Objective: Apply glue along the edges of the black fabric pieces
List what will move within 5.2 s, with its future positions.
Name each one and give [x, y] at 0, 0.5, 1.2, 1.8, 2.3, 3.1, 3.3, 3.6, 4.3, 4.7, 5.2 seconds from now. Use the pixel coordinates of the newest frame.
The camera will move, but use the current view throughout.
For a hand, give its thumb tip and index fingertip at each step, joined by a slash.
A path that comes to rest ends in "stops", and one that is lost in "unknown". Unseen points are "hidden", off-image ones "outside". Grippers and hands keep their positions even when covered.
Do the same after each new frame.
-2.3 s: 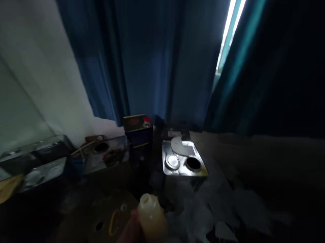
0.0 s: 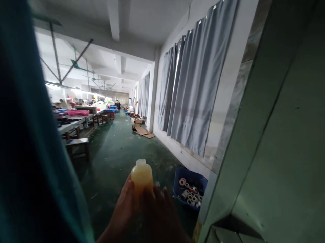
plastic bottle of yellow glue: [142, 184] [141, 143] [132, 123] [128, 116] [128, 115] [121, 113] [121, 112] [120, 111] [120, 110] stops
right hand: [140, 216]/[138, 195] [139, 146]/[140, 138] [132, 125]/[134, 120] [129, 116]/[130, 115] [128, 116]/[129, 113] [122, 114]/[122, 112] [122, 114]/[122, 112] [122, 112]/[122, 112] [121, 109]/[120, 109] [121, 111]/[121, 110] [119, 108]/[120, 109]

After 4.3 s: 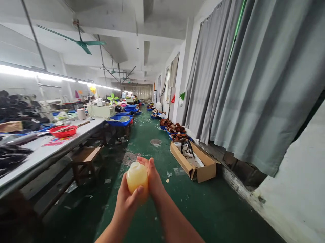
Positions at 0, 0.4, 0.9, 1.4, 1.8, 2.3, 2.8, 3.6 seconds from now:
plastic bottle of yellow glue: [138, 182] [144, 128] [138, 115] [142, 110] [140, 108] [142, 105] [141, 104] [138, 102]
left hand: [143, 182]/[137, 170] [142, 124]/[142, 126] [137, 112]/[138, 114] [141, 108]/[142, 110] [139, 106]/[141, 108] [141, 103]/[142, 105] [140, 103]/[141, 104] [138, 101]/[139, 102]
right hand: [154, 160]/[138, 157] [147, 145]/[146, 139] [139, 116]/[141, 119] [142, 111]/[143, 113] [141, 108]/[141, 110] [142, 105]/[143, 107] [142, 104]/[142, 105] [139, 103]/[139, 103]

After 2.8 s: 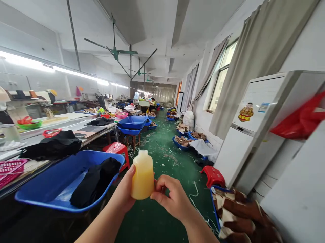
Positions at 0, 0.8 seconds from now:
plastic bottle of yellow glue: [143, 175] [144, 122]
left hand: [135, 163]/[148, 170] [142, 117]/[146, 121]
right hand: [150, 195]/[159, 197] [146, 124]/[148, 127]

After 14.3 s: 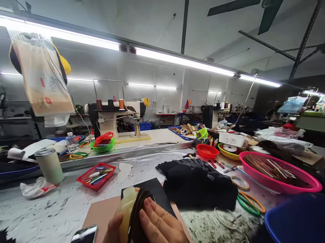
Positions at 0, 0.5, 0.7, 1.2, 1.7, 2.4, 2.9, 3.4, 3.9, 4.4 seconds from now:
plastic bottle of yellow glue: hidden hidden hidden [143, 211] [144, 216] [135, 215] [141, 202] [138, 207] [144, 218] [145, 213]
dark brown fabric scraps: [139, 213] [140, 212] [143, 213] [152, 204] [162, 197] [165, 195] [154, 197] [145, 204] [167, 197] [159, 202]
right hand: [146, 235]/[137, 214] [153, 236]/[143, 219] outside [169, 215]/[160, 194] [164, 194]/[157, 183] [170, 186]/[182, 202] [153, 213]/[151, 192] [154, 217]/[141, 207] [171, 188]/[165, 185] [162, 200]/[153, 202]

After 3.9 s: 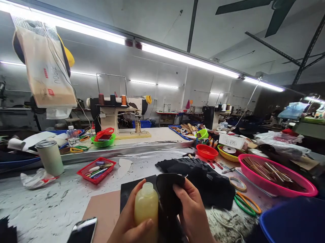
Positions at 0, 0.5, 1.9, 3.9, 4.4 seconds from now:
plastic bottle of yellow glue: [146, 212] [147, 207] [142, 213] [147, 217] [137, 195]
dark brown fabric scraps: [170, 193] [162, 197] [152, 206] [168, 198] [155, 221]
left hand: [151, 216]/[144, 183] [154, 210]/[141, 183] [152, 218]/[152, 197] [138, 196]/[155, 203] [133, 179]/[135, 176]
right hand: [173, 184]/[167, 182] [165, 195]/[156, 197] [156, 213]/[146, 207] [173, 189]/[168, 180] [162, 227]/[154, 223]

